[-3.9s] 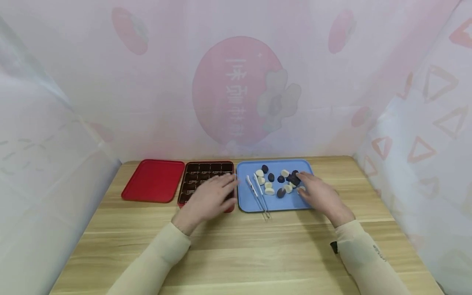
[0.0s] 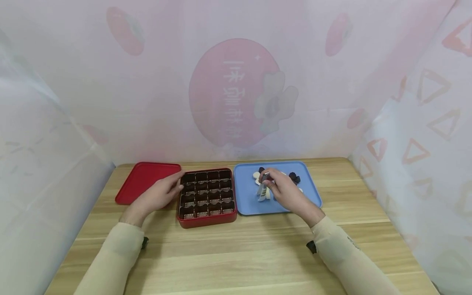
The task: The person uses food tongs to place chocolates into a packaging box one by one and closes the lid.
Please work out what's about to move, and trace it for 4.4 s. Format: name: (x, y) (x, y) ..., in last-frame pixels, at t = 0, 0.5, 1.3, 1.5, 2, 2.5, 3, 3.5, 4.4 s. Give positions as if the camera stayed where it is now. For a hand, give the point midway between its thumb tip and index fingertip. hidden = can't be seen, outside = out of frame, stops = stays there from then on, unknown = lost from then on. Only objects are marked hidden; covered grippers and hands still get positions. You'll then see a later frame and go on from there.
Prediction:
metal food tongs: (263, 187) (263, 186) (264, 185) (266, 182) (277, 177) (270, 182) (271, 181) (271, 183) (263, 177)
white chocolate piece: (263, 198) (263, 198) (263, 198) (263, 198) (263, 198) (266, 194) (266, 194) (266, 196) (256, 191)
left hand: (179, 179) (178, 190) (175, 182) (176, 182) (176, 183) (177, 184) (178, 188) (178, 194) (178, 196)
right hand: (255, 181) (256, 179) (257, 178) (261, 175) (269, 171) (263, 175) (264, 175) (264, 177) (258, 171)

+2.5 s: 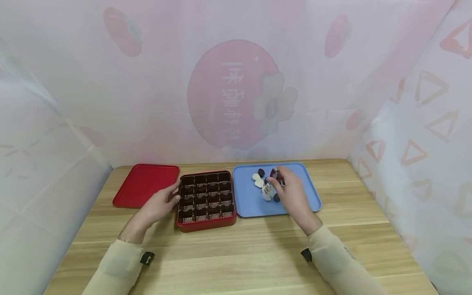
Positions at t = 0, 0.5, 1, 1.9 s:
white chocolate piece: (267, 197) (267, 197) (267, 199) (256, 194)
left hand: (175, 187) (176, 192) (176, 198) (177, 199)

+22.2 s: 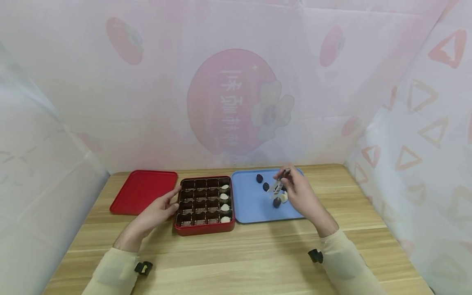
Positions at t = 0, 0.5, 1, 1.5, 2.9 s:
metal food tongs: (280, 184) (283, 191) (283, 193) (279, 192) (240, 196)
dark oval chocolate piece: (277, 202) (277, 202) (274, 201) (273, 199) (233, 202)
right hand: (273, 177) (277, 183) (277, 187) (272, 186) (236, 193)

